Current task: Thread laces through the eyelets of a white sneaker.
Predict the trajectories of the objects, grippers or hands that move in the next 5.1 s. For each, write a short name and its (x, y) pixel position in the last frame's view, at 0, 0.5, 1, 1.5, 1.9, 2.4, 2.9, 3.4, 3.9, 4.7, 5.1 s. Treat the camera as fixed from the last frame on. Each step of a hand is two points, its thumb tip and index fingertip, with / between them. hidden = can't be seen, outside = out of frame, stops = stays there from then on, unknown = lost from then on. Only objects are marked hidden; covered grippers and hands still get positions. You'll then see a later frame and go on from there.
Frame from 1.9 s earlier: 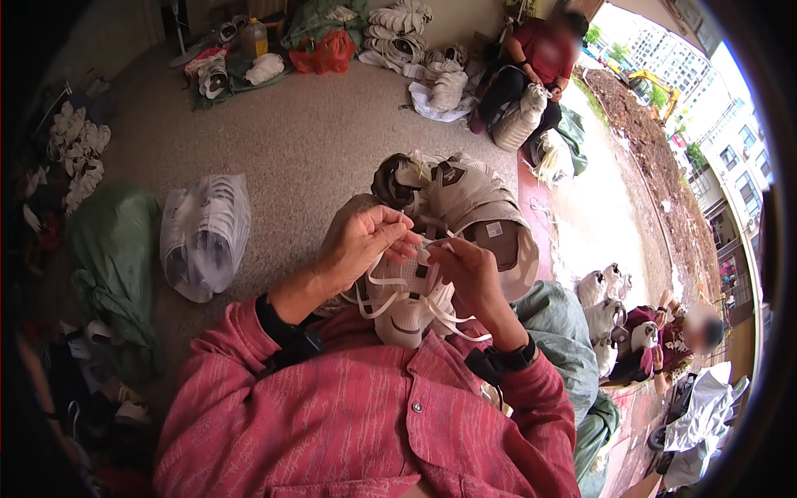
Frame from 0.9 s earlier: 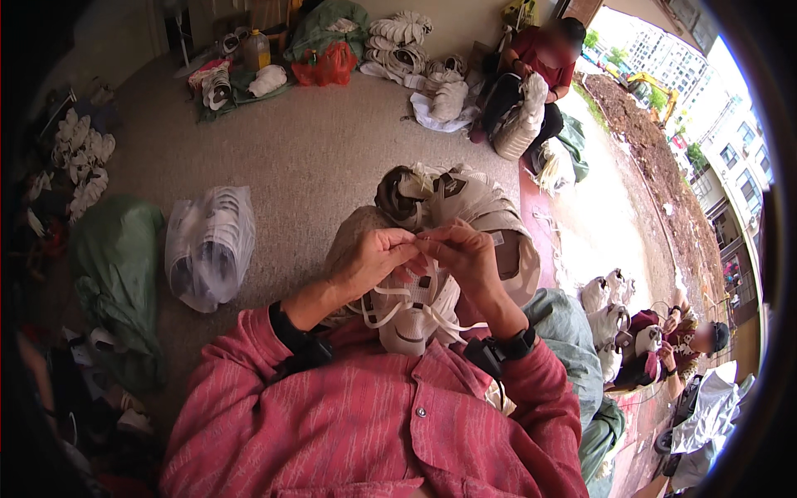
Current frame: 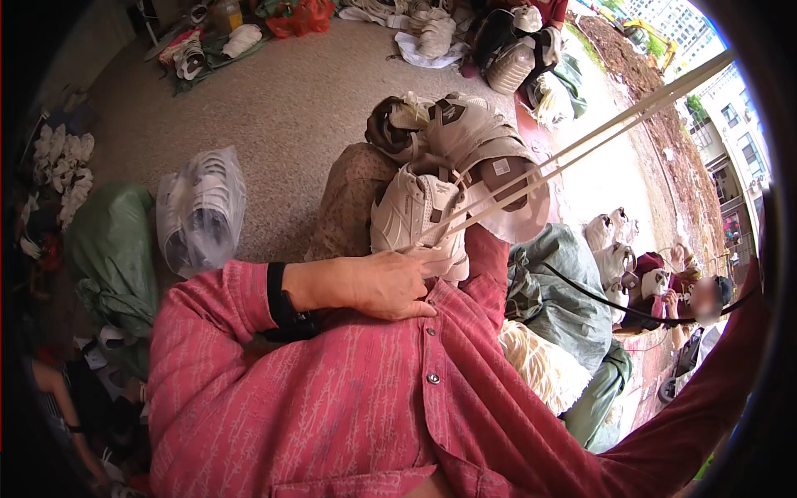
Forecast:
white shoelace: (548, 167) (542, 151) (506, 167) (448, 196) (447, 200) (451, 201) (449, 201) (451, 206) (449, 203) (453, 209) (451, 218)
left hand: (433, 312)/(421, 291) (415, 240)/(418, 219) (459, 203)/(446, 208) (458, 189)/(449, 197) (454, 204)/(445, 203) (454, 204)/(442, 209) (455, 199)/(446, 206) (447, 210)/(437, 208) (453, 202)/(442, 206) (454, 201)/(436, 210) (454, 208)/(431, 214)

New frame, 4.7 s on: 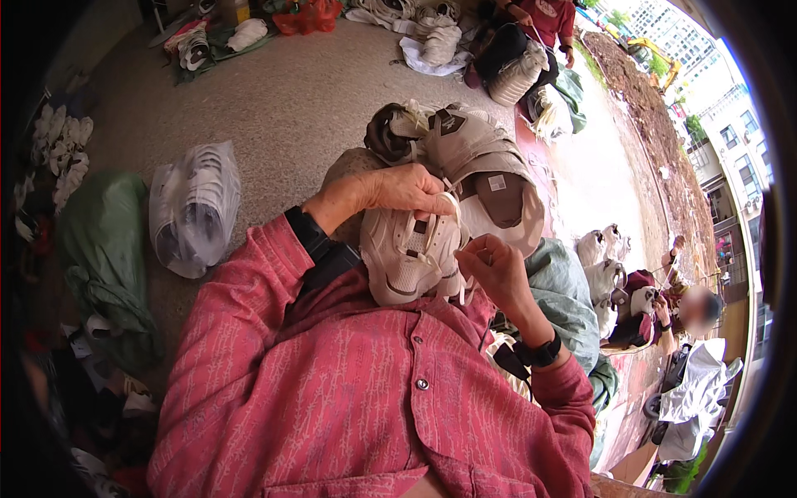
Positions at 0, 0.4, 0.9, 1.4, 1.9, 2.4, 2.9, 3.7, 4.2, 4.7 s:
white shoelace: (450, 220) (447, 230) (443, 249) (441, 249) (448, 248) (443, 249) (441, 248) (428, 213) (408, 224) (415, 228)
left hand: (451, 212)/(432, 220) (451, 219)/(427, 225) (453, 221)/(422, 227) (453, 216)/(429, 226) (454, 215)/(436, 226) (453, 220)/(432, 228) (453, 214)/(435, 225) (421, 147)/(428, 162) (386, 243)/(390, 231) (386, 261)/(396, 250)
right hand: (456, 256)/(461, 261) (431, 267)/(441, 266) (460, 255)/(451, 263) (445, 257)/(446, 259) (454, 258)/(445, 261) (446, 258)/(445, 260) (447, 254)/(440, 261) (434, 261)/(432, 260) (425, 232)/(422, 209) (427, 221)/(426, 198)

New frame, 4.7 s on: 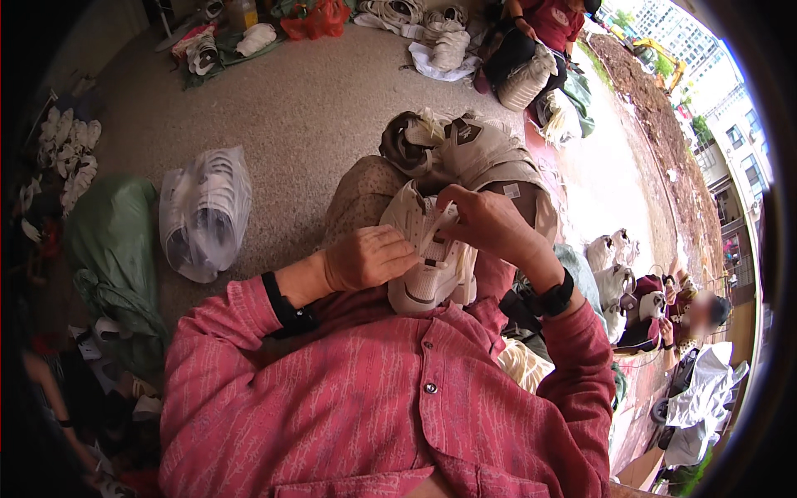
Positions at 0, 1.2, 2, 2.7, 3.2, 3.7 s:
white shoelace: (432, 237) (427, 266) (419, 265) (452, 252) (451, 256) (447, 272)
left hand: (403, 269)/(413, 259) (406, 274)/(411, 266) (399, 266)/(397, 262) (418, 249)/(417, 226) (432, 215)/(439, 204) (430, 216)/(437, 211)
right hand: (444, 229)/(443, 206) (435, 240)/(435, 233) (434, 238)/(436, 233) (457, 206)/(441, 180) (447, 222)/(432, 188) (440, 237)/(433, 194)

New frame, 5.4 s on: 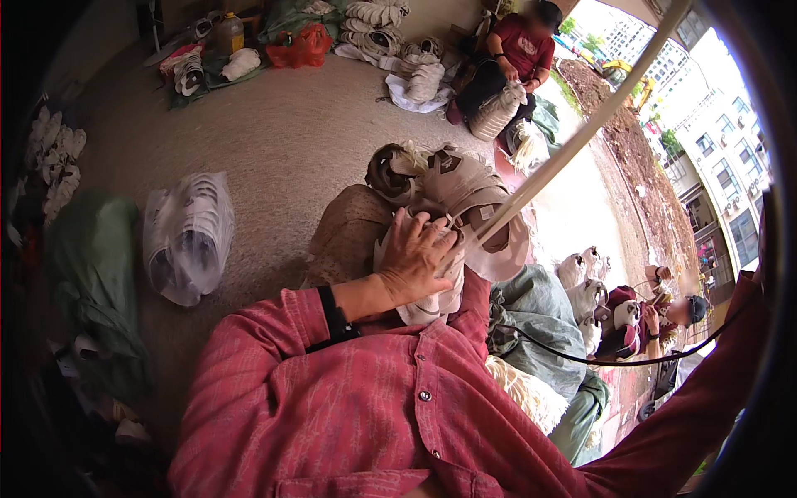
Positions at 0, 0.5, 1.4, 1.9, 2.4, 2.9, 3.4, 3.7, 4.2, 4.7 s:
white shoelace: (554, 166) (515, 199) (423, 272) (420, 274) (440, 289) (442, 294) (439, 294) (435, 290) (445, 304) (443, 305)
left hand: (449, 285)/(455, 233) (392, 317)/(420, 283) (247, 167)/(271, 177) (400, 247)/(407, 241) (442, 276)/(442, 267) (436, 278)/(438, 271) stops

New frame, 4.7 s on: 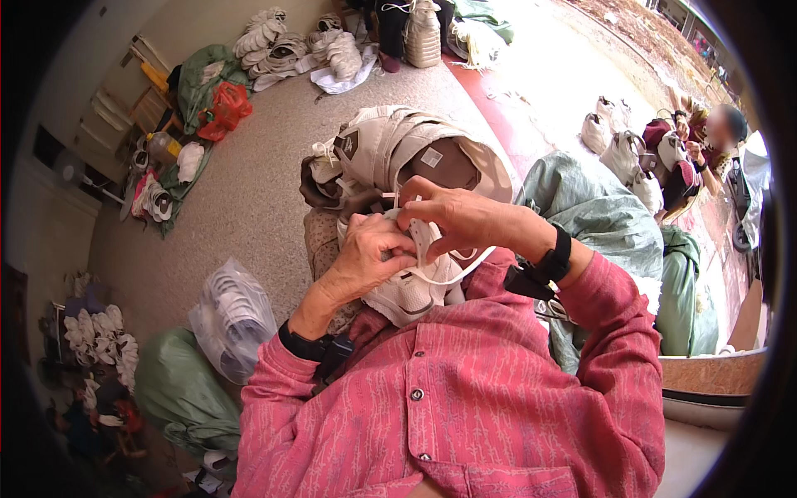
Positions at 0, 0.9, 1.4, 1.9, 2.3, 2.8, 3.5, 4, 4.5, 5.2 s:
white sneaker: (403, 261) (399, 260) (395, 258) (388, 260) (389, 266) (393, 263) (392, 260) (387, 261) (379, 260) (379, 260)
white shoelace: (440, 280) (399, 258) (318, 232) (375, 249) (388, 254) (396, 274) (399, 240) (375, 313) (322, 278) (382, 208)
left hand: (412, 265)/(410, 255) (339, 219)/(333, 216) (167, 197)/(160, 189) (365, 276)/(361, 258) (392, 258)/(381, 242) (394, 249)/(376, 242) (348, 263)/(340, 264) (335, 376)/(344, 376) (194, 287)/(196, 279) (396, 325)/(405, 289)
right hand: (431, 257)/(407, 226) (421, 249)/(416, 235) (413, 234)/(407, 230) (424, 272)/(418, 254) (433, 288)/(425, 275) (425, 251)/(424, 247) (375, 210)/(382, 212) (363, 193)/(372, 195) (430, 190)/(418, 212) (350, 168)/(352, 177)

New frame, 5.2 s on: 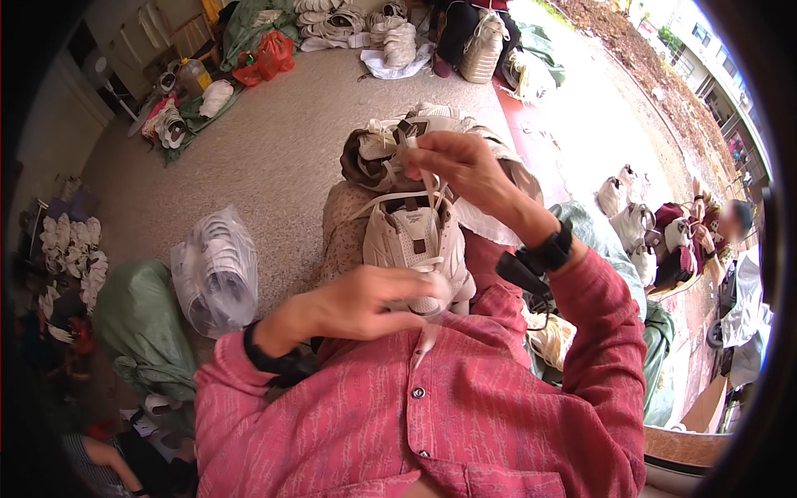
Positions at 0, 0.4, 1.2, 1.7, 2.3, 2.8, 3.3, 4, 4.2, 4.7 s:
white shoelace: (431, 203) (417, 192) (367, 263) (374, 275) (399, 268) (400, 269) (415, 272) (423, 262) (430, 230) (466, 209)
left hand: (413, 319)/(429, 286) (440, 325)/(453, 300) (121, 254)/(121, 237) (315, 255)/(322, 255) (391, 271)/(381, 273) (393, 267)/(383, 271) (391, 271)/(405, 238) (395, 278)/(394, 262) (412, 275)/(405, 264) (397, 283)/(396, 273)
right hand: (415, 154)/(411, 164) (404, 109)/(399, 121) (636, 235)/(633, 234) (418, 269)/(413, 272) (409, 270)/(412, 271) (409, 271)/(410, 271) (423, 262)/(419, 255) (446, 225)/(434, 214) (474, 178)/(467, 186) (625, 115)/(618, 101)

